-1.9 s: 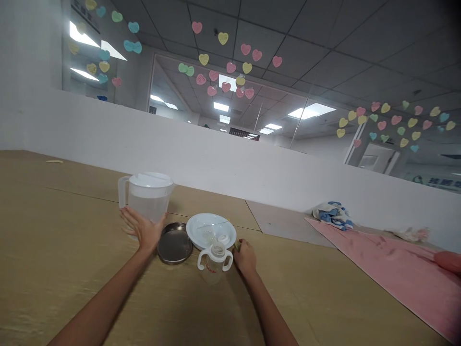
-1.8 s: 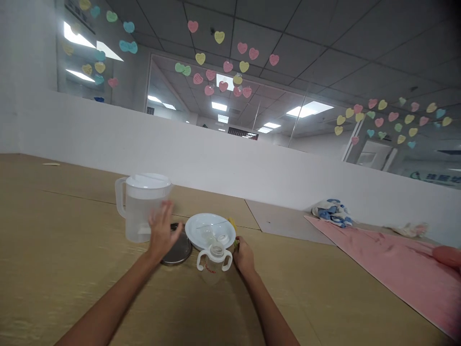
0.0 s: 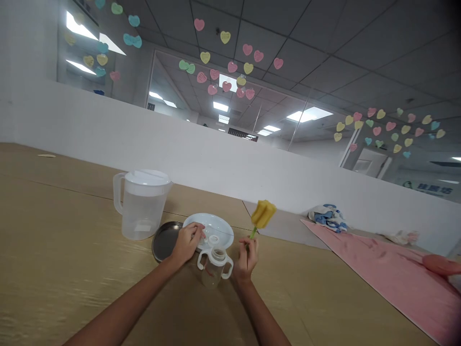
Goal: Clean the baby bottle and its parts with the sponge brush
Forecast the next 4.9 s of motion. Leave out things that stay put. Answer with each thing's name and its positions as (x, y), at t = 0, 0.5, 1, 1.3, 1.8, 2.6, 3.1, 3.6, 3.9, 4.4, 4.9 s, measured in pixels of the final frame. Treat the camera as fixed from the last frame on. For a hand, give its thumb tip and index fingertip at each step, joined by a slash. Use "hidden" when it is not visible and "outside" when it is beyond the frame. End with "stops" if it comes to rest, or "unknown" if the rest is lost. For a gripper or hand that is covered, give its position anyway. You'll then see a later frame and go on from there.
yellow sponge brush with green handle: (244, 228) (227, 228) (242, 217) (218, 222) (214, 233) (219, 234) (223, 230) (230, 225) (230, 227) (223, 226) (221, 229)
bottle straw with white weight: (200, 231) (200, 224) (196, 220) (193, 219) (189, 220) (172, 214) (184, 225) (166, 240) stops
left hand: (202, 227)/(205, 239) (203, 225)/(205, 221) (203, 222)/(200, 216) (203, 222)/(196, 214) (198, 218)/(192, 213) (180, 211)/(173, 214) (190, 223)/(191, 224) unknown

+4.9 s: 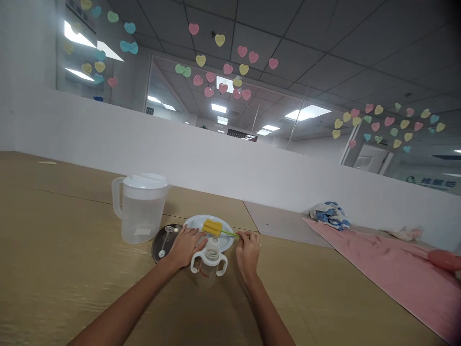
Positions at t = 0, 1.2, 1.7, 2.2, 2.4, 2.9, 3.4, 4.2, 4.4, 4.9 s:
yellow sponge brush with green handle: (220, 231) (221, 228) (223, 227) (220, 231) (216, 237) (227, 224) (228, 224) (224, 229) (221, 234) (217, 234)
clear bottle cap: hidden (199, 236) (197, 229) (198, 224) (202, 231) (194, 215) (178, 219) (176, 225) (176, 227) (174, 232)
left hand: (206, 240)/(207, 236) (205, 237)/(206, 231) (200, 230)/(202, 218) (195, 229)/(199, 220) (198, 232)/(202, 222) (190, 221)/(189, 210) (178, 221)/(176, 211) (183, 224)/(186, 216) (198, 230)/(201, 231) (204, 235)/(201, 244)

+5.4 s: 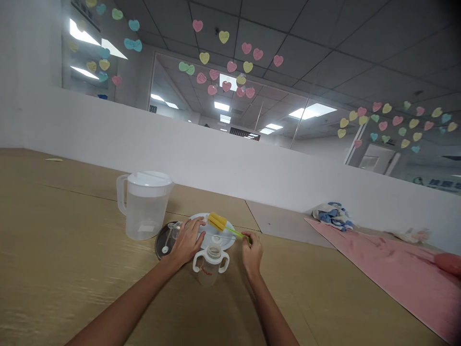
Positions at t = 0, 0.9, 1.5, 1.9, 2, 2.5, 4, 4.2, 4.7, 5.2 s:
clear silicone nipple: (202, 226) (177, 221) (177, 221) (179, 220) hidden hidden hidden hidden hidden hidden
white bottle collar ring: (216, 239) (216, 239) (216, 239) (216, 239) (216, 239) (216, 239) (206, 239) stops
left hand: (203, 231)/(206, 226) (181, 221)/(179, 217) (180, 223)/(180, 217) (182, 222)/(185, 217) (188, 225)/(192, 221) (201, 236)/(207, 238) (211, 240)/(208, 240) (211, 240)/(211, 237) (212, 241)/(206, 246) (212, 241)/(202, 249)

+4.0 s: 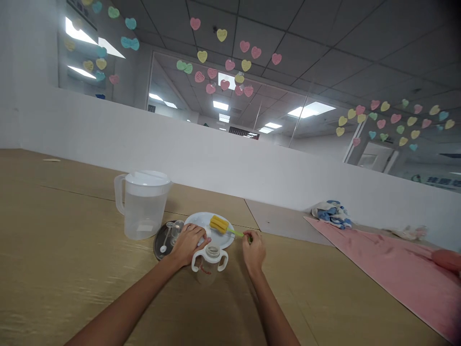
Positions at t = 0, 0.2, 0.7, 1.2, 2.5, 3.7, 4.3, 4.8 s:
yellow sponge brush with green handle: (228, 228) (227, 229) (226, 229) (227, 229) (218, 237) (231, 223) stops
white bottle collar ring: (205, 237) (204, 237) (202, 238) (203, 236) (195, 227) (180, 224) stops
left hand: (209, 239)/(207, 239) (210, 239)/(210, 236) (211, 239)/(205, 245) (211, 240)/(201, 248) (201, 224)/(203, 219) (175, 215)/(179, 212) (181, 223)/(182, 225) (184, 220)/(182, 224)

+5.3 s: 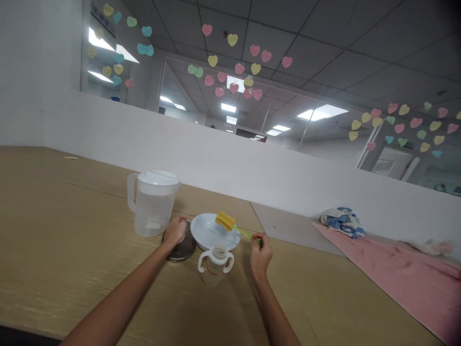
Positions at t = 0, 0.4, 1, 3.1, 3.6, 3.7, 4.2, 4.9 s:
clear baby bottle with white handles: (215, 265) (215, 265) (215, 265) (215, 265) (215, 265) (215, 265) (216, 266) (206, 230)

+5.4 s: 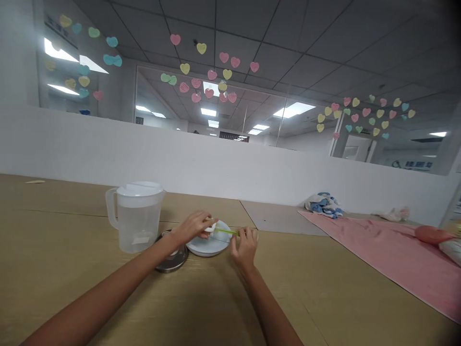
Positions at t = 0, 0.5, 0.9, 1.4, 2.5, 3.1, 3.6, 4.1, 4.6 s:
yellow sponge brush with green handle: (224, 231) (234, 224) (229, 238) (228, 233) (219, 255) stops
clear baby bottle with white handles: (204, 229) (191, 226) (204, 260) (201, 262) (204, 265) stops
clear silicone nipple: hidden hidden hidden hidden (167, 235) (183, 230) (189, 237) (188, 233) (189, 232)
thin wire straw brush: hidden hidden (210, 237) (210, 237) (210, 237) (211, 240) (200, 231) (196, 218) (190, 219)
left hand: (205, 235)/(216, 222) (198, 227)/(195, 212) (212, 270)/(209, 245) (207, 267)/(203, 247) (166, 238)/(166, 241) (187, 232)/(187, 229) (189, 238)/(192, 230) (189, 236)/(194, 235) (191, 235)/(195, 235)
right hand: (236, 236)/(234, 235) (251, 237)/(250, 238) (238, 244)/(236, 247) (234, 248)/(233, 244) (221, 243)/(224, 253) (223, 242)/(227, 251) (207, 230)/(207, 229) (205, 201)/(203, 210) (201, 203)/(199, 214)

